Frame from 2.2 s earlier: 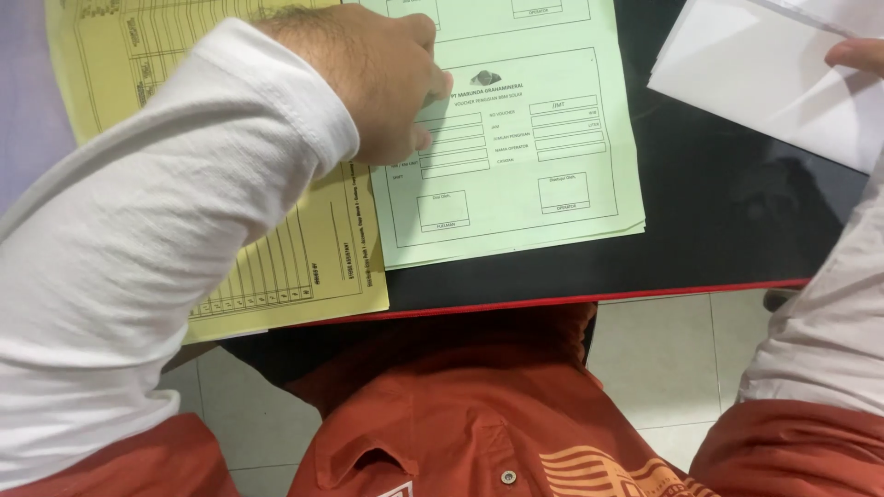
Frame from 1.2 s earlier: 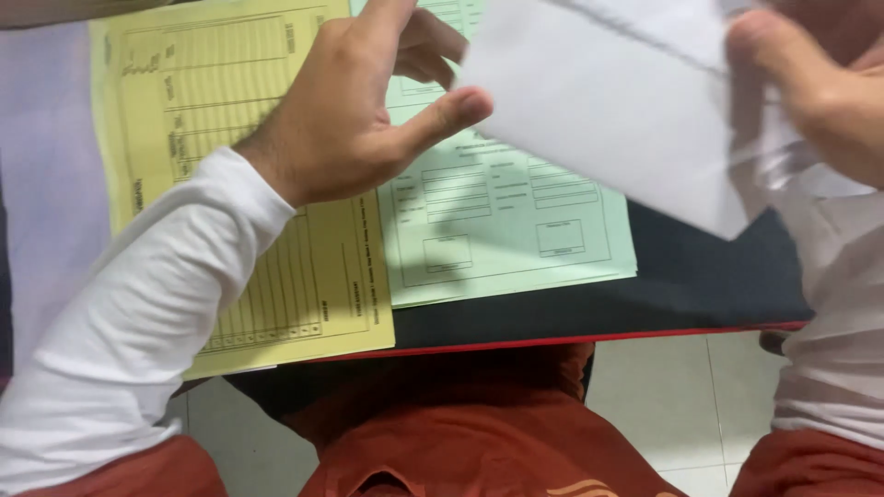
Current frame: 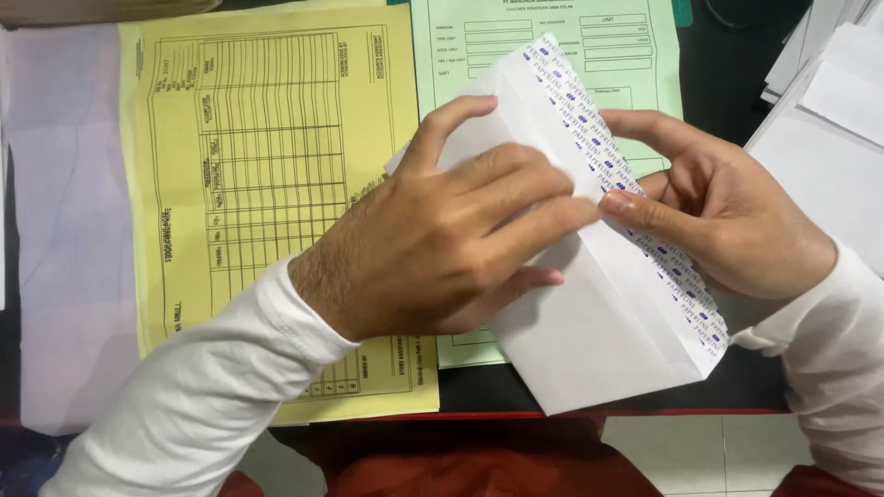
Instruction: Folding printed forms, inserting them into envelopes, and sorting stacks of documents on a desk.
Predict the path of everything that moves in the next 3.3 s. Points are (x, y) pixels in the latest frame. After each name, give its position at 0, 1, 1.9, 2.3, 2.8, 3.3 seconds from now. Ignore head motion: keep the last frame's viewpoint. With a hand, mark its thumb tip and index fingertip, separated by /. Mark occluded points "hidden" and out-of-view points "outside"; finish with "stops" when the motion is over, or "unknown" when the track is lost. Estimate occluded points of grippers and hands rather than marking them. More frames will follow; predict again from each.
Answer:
white envelope with patterned flap: (559, 235) (547, 265) (453, 192) (533, 180) (516, 194) (528, 204)
yellow printed form with dark bar: hidden (607, 291) (651, 120) stops
left hand: (577, 282)/(587, 211) (534, 213)/(585, 209) (473, 113)/(485, 116) (527, 152)/(533, 81) (474, 112)/(481, 93) (475, 187)/(453, 156)
right hand: (617, 206)/(586, 121) (573, 253)/(575, 261) (721, 91)/(741, 33) (664, 146)/(691, 80) (688, 119)/(681, 90) (699, 102)/(677, 115)

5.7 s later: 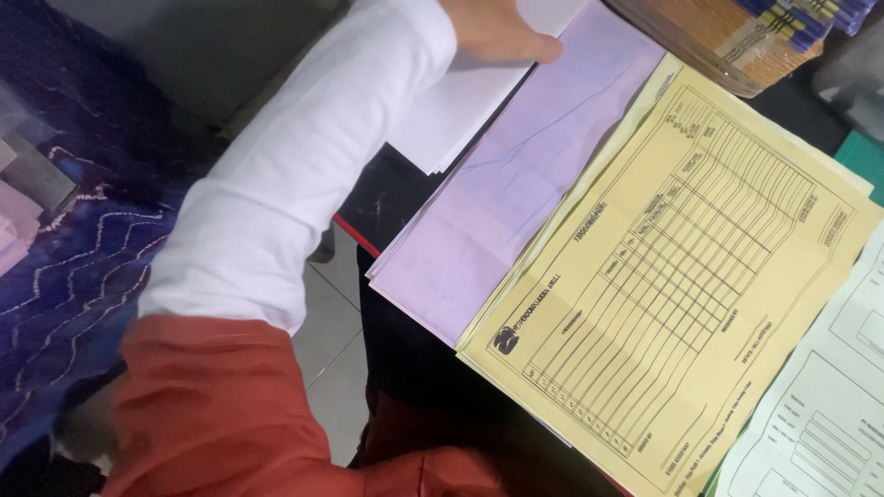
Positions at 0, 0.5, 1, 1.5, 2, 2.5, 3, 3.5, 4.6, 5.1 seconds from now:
white envelope with patterned flap: (477, 80) (468, 95) (432, 49) stops
left hand: (557, 53)/(505, 18) (563, 41)/(537, 51) outside outside outside outside outside outside outside outside/(719, 474)

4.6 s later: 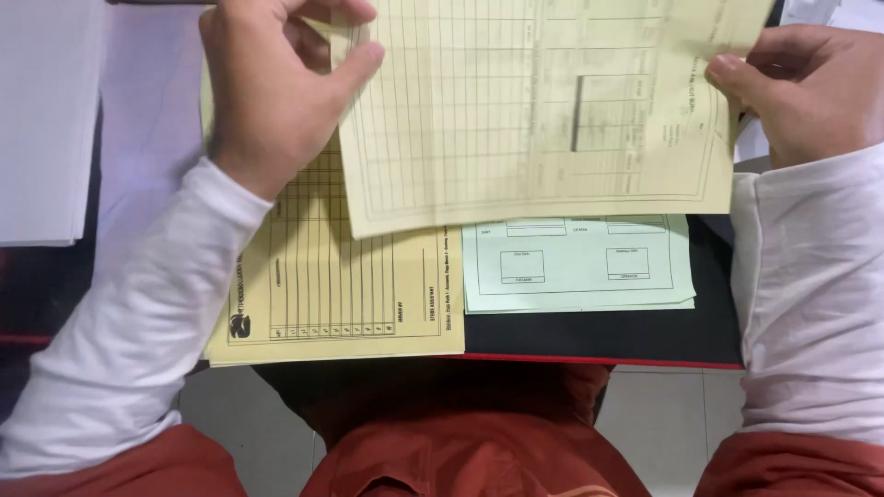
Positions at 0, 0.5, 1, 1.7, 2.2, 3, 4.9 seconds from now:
yellow printed form with dark bar: (539, 97) (506, 191) (343, 198) (285, 204) (351, 189) (340, 181) (325, 200)
left hand: (376, 39)/(365, 16) (337, 370)/(338, 315) (250, 431)/(174, 352) (252, 414)/(160, 304) (252, 110)/(192, 54) (256, 79)/(206, 33) unknown
right hand: (707, 60)/(719, 43) (674, 1)/(684, 10) (345, 5)/(373, 33) outside (430, 41)/(421, 31) (414, 87)/(423, 23) (380, 394)/(343, 322)

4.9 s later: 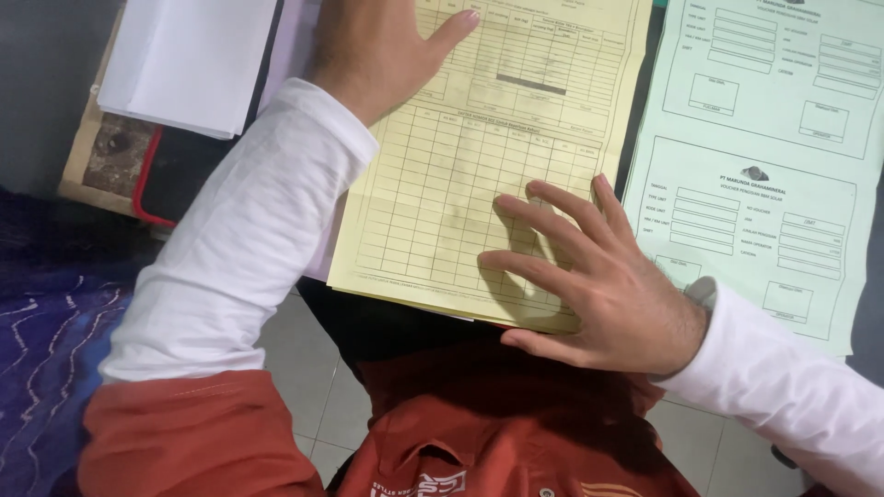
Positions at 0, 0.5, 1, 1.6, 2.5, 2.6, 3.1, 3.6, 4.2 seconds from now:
yellow printed form with dark bar: (490, 131) (492, 139) (480, 146) (486, 129) stops
right hand: (502, 342)/(487, 260) (503, 341)/(483, 269) (517, 374)/(493, 291) (533, 219)/(542, 71) (497, 161)/(513, 58) (452, 193)/(419, 113) (454, 57)/(405, 4) (451, 71)/outside (500, 107)/(460, 32)

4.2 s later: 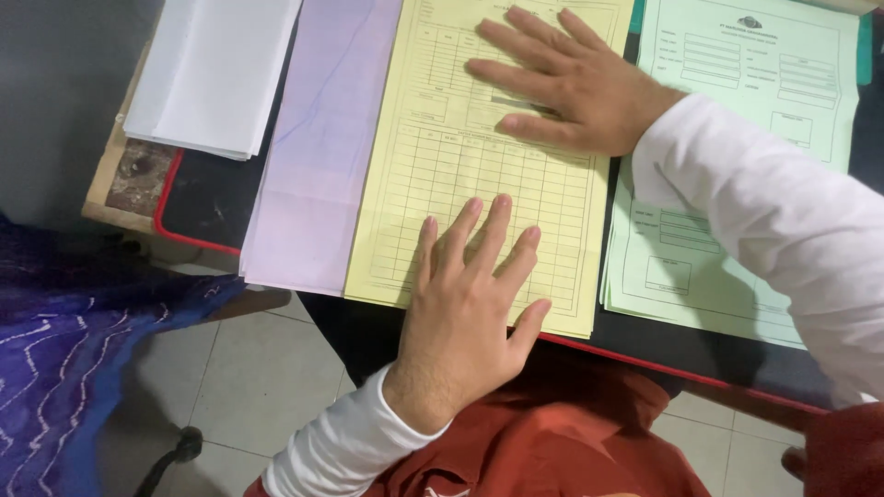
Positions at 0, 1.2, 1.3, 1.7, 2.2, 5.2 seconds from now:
left hand: (546, 309)/(533, 236) (513, 306)/(518, 270) (513, 308)/(517, 271) (512, 307)/(519, 275) (512, 302)/(519, 272) (691, 113)/(642, 34)
right hand: (506, 128)/(466, 63) (536, 188)/(500, 115) (529, 229)/(488, 159) (489, 183)/(452, 100) (471, 83)/(429, 31) unknown

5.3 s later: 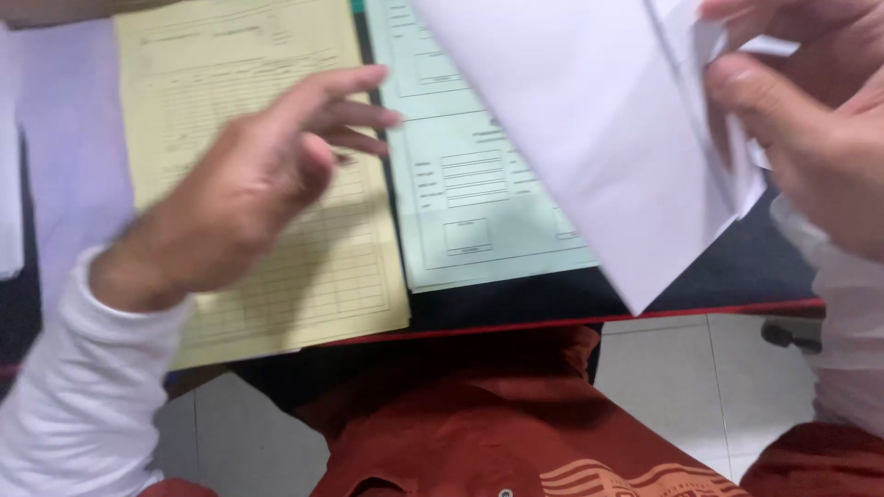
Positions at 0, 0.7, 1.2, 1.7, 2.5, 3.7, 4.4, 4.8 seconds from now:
white envelope with patterned flap: (601, 110) (321, 312) (333, 321) (318, 304) (336, 299) (349, 314) (365, 310) (339, 310)
left hand: (325, 158)/(377, 94) (316, 340)/(289, 319) (303, 336)/(327, 323) (230, 321)/(246, 279) (224, 322)/(256, 277) (218, 321)/(257, 257) (254, 313)/(290, 352) (251, 306)/(270, 345)
right hand: (715, 68)/(707, 41) (365, 303)/(324, 175) (353, 279)/(328, 224) (377, 253)/(355, 213) (381, 259)/(359, 253) (386, 249)/(365, 256) (381, 258)/(362, 252) (401, 218)/(380, 218)

